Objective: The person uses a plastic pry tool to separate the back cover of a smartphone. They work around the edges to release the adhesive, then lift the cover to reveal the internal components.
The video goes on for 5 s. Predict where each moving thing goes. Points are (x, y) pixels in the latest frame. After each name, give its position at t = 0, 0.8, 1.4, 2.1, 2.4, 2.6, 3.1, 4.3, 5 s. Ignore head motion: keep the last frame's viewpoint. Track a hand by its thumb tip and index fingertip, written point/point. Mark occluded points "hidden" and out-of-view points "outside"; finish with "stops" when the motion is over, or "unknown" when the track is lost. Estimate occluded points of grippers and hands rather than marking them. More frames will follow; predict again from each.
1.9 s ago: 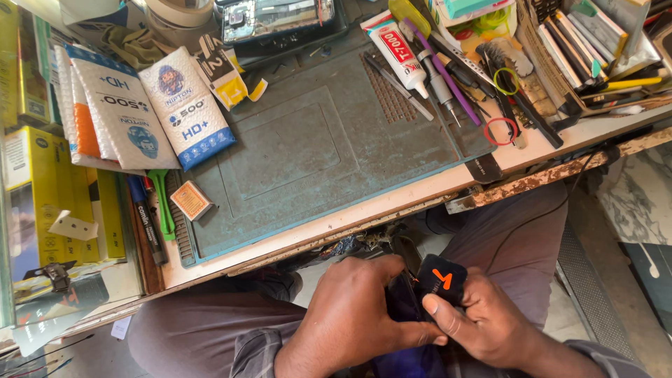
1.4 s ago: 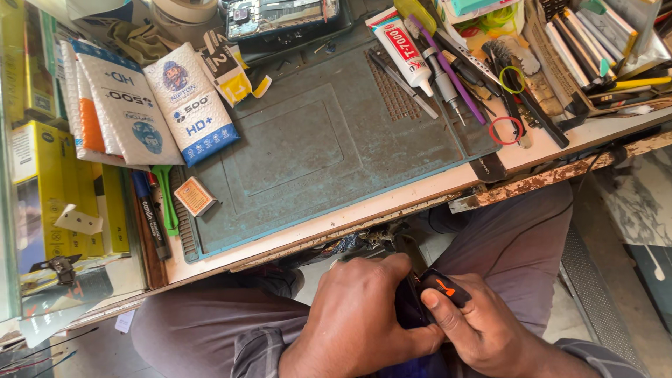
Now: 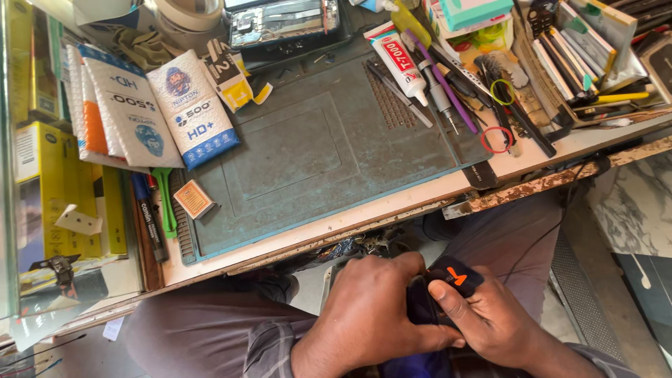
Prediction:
black plastic pry card with orange logo: (454, 277) (430, 262) (449, 228) (444, 254) (440, 259) (435, 256) (451, 255) (462, 281) (483, 291)
smartphone body: (422, 328) (425, 325) (414, 305) (401, 315) (406, 322) (405, 323) (408, 325) (431, 358) (420, 360)
dark blue phone back cover: (422, 328) (425, 325) (414, 305) (401, 315) (406, 322) (405, 323) (408, 325) (431, 358) (420, 360)
left hand: (453, 336)/(410, 284) (449, 315)/(414, 210) (453, 333)/(372, 232) (421, 344)/(389, 246) (423, 354)/(395, 257) (421, 353)/(396, 258) (417, 351)/(396, 257) (410, 334)/(415, 317) outside/(403, 332)
right hand: (434, 289)/(437, 307) (430, 271)/(425, 266) (443, 248)/(439, 252) (427, 264)/(427, 280) (423, 270)/(433, 286) (422, 264)/(428, 277) (443, 273)/(451, 293) (454, 303)/(468, 321) (466, 312)/(478, 328)

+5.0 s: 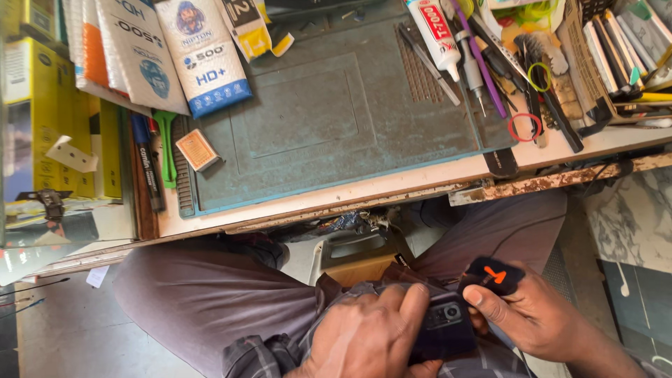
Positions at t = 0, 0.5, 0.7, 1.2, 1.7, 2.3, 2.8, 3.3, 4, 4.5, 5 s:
black plastic pry card with orange logo: (490, 277) (468, 300) (482, 281) (481, 303) (474, 310) (481, 318) (471, 294) (466, 320) (472, 304) (460, 322) (443, 320)
smartphone body: (422, 336) (429, 352) (433, 350) (435, 357) (431, 354) (437, 365) (440, 355) (438, 367) (415, 346) (419, 355) (418, 357)
dark blue phone back cover: (422, 336) (429, 352) (433, 350) (435, 357) (431, 354) (437, 365) (440, 355) (438, 367) (415, 346) (419, 355) (418, 357)
left hand: (429, 370)/(407, 307) outside/(415, 318) outside/(417, 318) outside/(419, 326) (432, 355)/(421, 321) (430, 343)/(422, 330) (424, 373)/(419, 324) (426, 372)/(416, 326) outside/(399, 323) outside/(400, 329) outside/(399, 327)
right hand: (471, 295)/(479, 312) (468, 315)/(461, 287) (495, 316)/(492, 294) (490, 326)/(476, 289) (482, 328)/(467, 294) (479, 332)/(491, 325) (479, 319)/(495, 316) (461, 331)/(487, 323) (476, 319)/(479, 309) (460, 336)/(482, 330) (451, 330)/(470, 325)

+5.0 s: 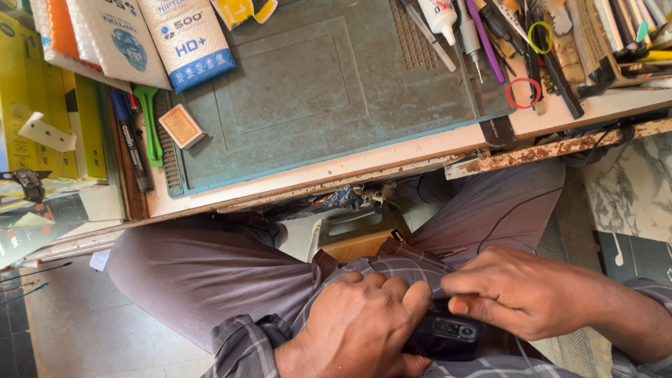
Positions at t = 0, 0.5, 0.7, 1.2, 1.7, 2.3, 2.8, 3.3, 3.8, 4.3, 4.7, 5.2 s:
black plastic pry card with orange logo: (445, 299) (455, 275) (444, 281) (426, 250) (434, 257) (485, 290) (482, 311) (477, 299) (458, 231) (427, 240) (407, 273) (410, 265)
smartphone body: (419, 336) (417, 326) (417, 329) (407, 315) (388, 319) (388, 319) (387, 314) (387, 303) (383, 261) (376, 269) (356, 278) (356, 268)
dark blue phone back cover: (419, 336) (417, 326) (417, 329) (407, 315) (388, 319) (388, 319) (387, 314) (387, 303) (383, 261) (376, 269) (356, 278) (356, 268)
left hand: (420, 367)/(400, 307) (422, 363)/(405, 297) (423, 361)/(408, 294) (430, 352)/(406, 274) (409, 359)/(377, 297) (409, 355)/(374, 297) (409, 354)/(372, 291) (413, 337)/(373, 268) (418, 293)/(364, 235) (381, 281)/(382, 234) (298, 259)/(373, 222) (306, 230)/(358, 190)
right hand: (453, 309)/(472, 304) (467, 295)/(472, 292) (463, 297)/(445, 282) (444, 266)/(449, 260) (444, 280)/(450, 270) (458, 307)/(467, 323) (462, 328)/(463, 327) (460, 304)/(471, 314) (451, 241)/(441, 239) (416, 254)/(427, 263) (396, 286)/(423, 301) (405, 278)/(416, 292)

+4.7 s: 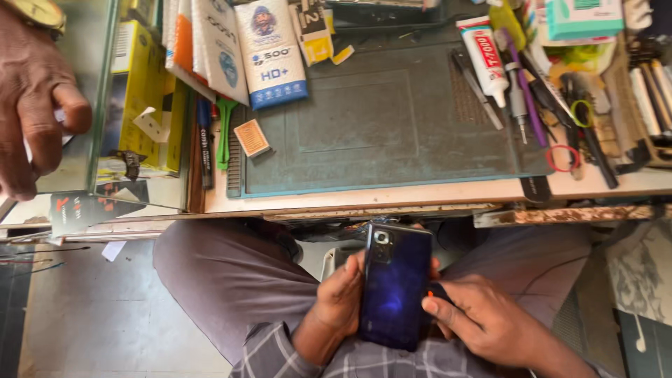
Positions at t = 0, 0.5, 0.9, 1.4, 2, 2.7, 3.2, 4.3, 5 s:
black plastic pry card with orange logo: (437, 293) (438, 289) (443, 306) (441, 322) (439, 314) (444, 301) hidden hidden hidden
smartphone body: (395, 286) (393, 278) (396, 285) (401, 290) (393, 270) (386, 256) (392, 260) (367, 261) (351, 260)
dark blue phone back cover: (395, 286) (393, 278) (396, 285) (401, 290) (393, 270) (388, 258) (395, 262) (347, 272) (335, 269)
left hand: (347, 258)/(414, 238) (353, 235)/(402, 209) (368, 258)/(410, 219) (378, 273)/(416, 227) (372, 261)/(395, 202) (327, 228)/(374, 181) (332, 239)/(385, 189) (295, 226)/(358, 189) (276, 234)/(343, 201)
right hand: (426, 304)/(449, 323) (432, 300)/(440, 316) (433, 317)/(433, 325) (432, 334)/(432, 333) (427, 320)/(450, 334) (426, 308)/(429, 308) (420, 298)/(419, 306) (371, 347)/(401, 334) (362, 331)/(380, 309)

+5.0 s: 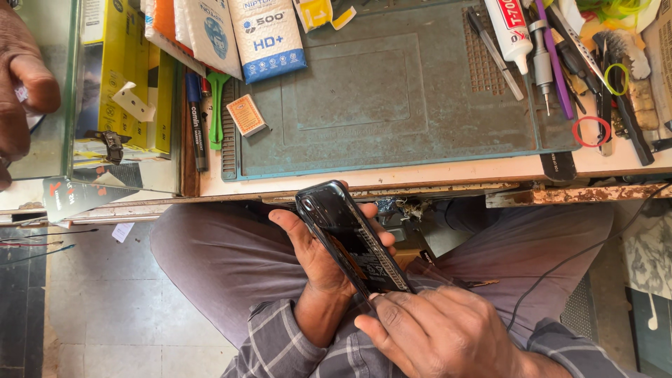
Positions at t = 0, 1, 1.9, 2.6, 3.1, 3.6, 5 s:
smartphone body: (353, 245) (353, 232) (357, 227) (383, 231) (389, 239) (393, 239) (396, 239)
dark blue phone back cover: (335, 256) (326, 245) (347, 244) (396, 239) (400, 248) (409, 258) (402, 245)
left hand: (273, 218)/(344, 182) (263, 221)/(351, 162) (265, 219)/(361, 162) (338, 196)/(386, 162) (345, 200)/(400, 170) (373, 205)/(413, 177) (357, 182)/(413, 177)
right hand: (364, 321)/(383, 299) (359, 331)/(367, 285) (383, 307)/(387, 264) (431, 262)/(414, 264) (437, 251)/(427, 246) (430, 249)/(412, 255) (434, 258)/(411, 247)

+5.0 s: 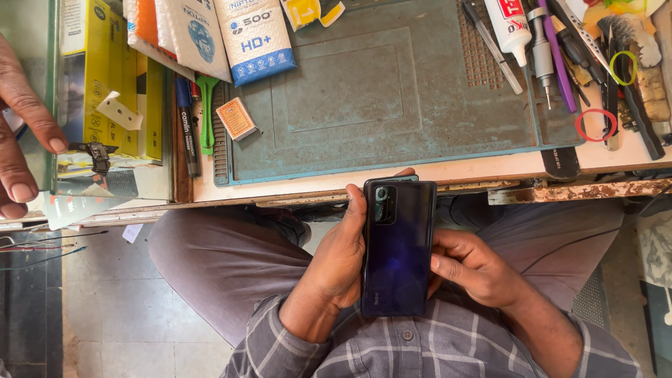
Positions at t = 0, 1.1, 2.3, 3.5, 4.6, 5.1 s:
black plastic pry card with orange logo: hidden (455, 209) (455, 205) (462, 211) (461, 250) (622, 154)
smartphone body: (392, 244) (394, 260) (391, 259) (382, 248) (368, 236) (342, 245)
dark blue phone back cover: (399, 249) (408, 272) (409, 270) (414, 269) (413, 263) (529, 218)
left hand: (349, 186)/(408, 178) (374, 213)/(423, 196) (370, 213)/(413, 190) (358, 208)/(403, 185) (324, 209)/(372, 174) (281, 209)/(330, 164)
right hand: (433, 260)/(409, 249) (418, 217)/(415, 211) (427, 213)/(423, 206) (434, 212)/(431, 207) (448, 237)/(439, 215) (555, 174)/(554, 154)

